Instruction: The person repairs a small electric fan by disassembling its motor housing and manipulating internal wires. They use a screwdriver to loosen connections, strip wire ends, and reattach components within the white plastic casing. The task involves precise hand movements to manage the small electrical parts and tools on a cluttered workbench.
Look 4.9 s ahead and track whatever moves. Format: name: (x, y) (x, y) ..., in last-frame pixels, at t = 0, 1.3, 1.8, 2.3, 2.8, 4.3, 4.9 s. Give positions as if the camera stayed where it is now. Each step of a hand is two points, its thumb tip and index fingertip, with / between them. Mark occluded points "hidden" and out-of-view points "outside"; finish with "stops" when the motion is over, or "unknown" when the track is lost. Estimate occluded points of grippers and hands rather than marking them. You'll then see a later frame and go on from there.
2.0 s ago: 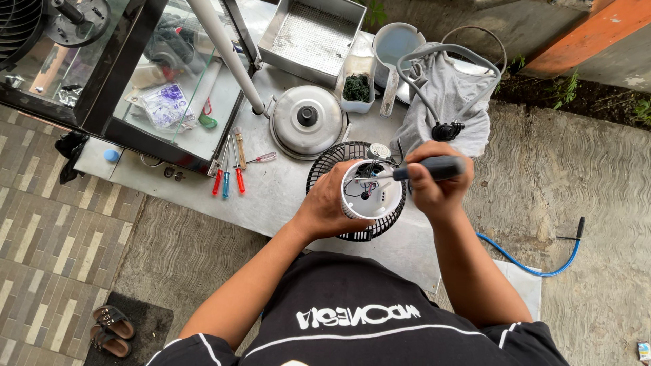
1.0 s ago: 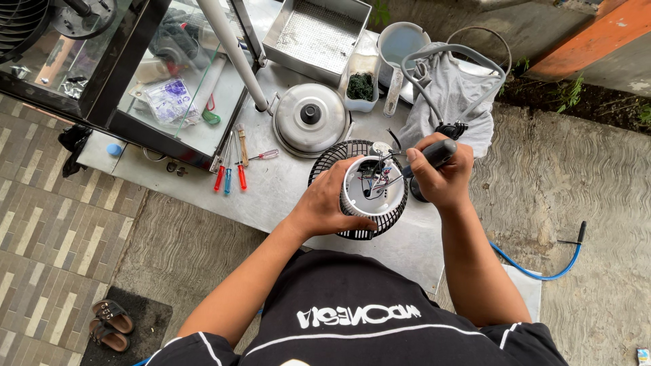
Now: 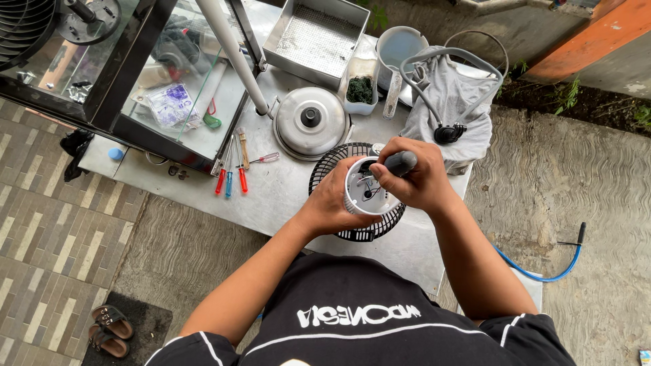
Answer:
black-handled screwdriver: (394, 168) (367, 173) (358, 178) (361, 179) (362, 184) (362, 179) (353, 183)
white fan motor housing with black grille: (371, 188) (367, 197) (366, 200) stops
left hand: (380, 221)/(366, 160) (373, 227)/(365, 166) (372, 227)/(364, 168) (372, 232)/(366, 162) (362, 198)/(365, 173) (364, 198)/(367, 182) (359, 199)/(361, 186)
right hand: (373, 169)/(383, 165) (340, 184)/(361, 142) (348, 198)/(352, 167) (352, 192)/(357, 165) (360, 201)/(360, 172) (371, 200)/(343, 197) (348, 205)/(334, 180)

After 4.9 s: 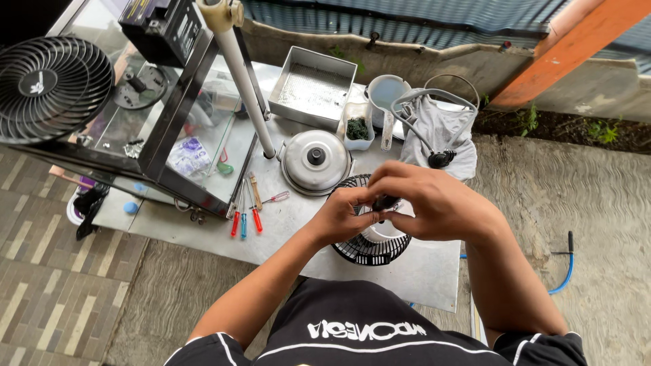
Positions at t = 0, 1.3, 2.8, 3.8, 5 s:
right hand: (388, 219)/(372, 199) (380, 194)/(402, 183) (389, 225)/(372, 209) (389, 223)/(375, 218) (381, 220)/(386, 181)

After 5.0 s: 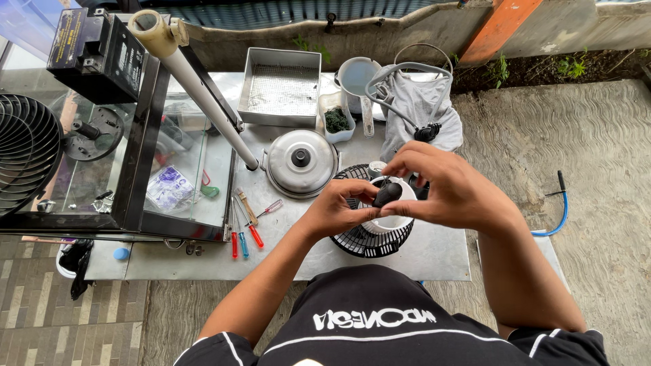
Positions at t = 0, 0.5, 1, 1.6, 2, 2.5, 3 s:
right hand: (387, 212)/(384, 172) (388, 209)/(385, 178) (389, 210)/(392, 186) (390, 211)/(384, 189) (385, 206)/(394, 180) (382, 207)/(388, 175) (385, 213)/(385, 177)

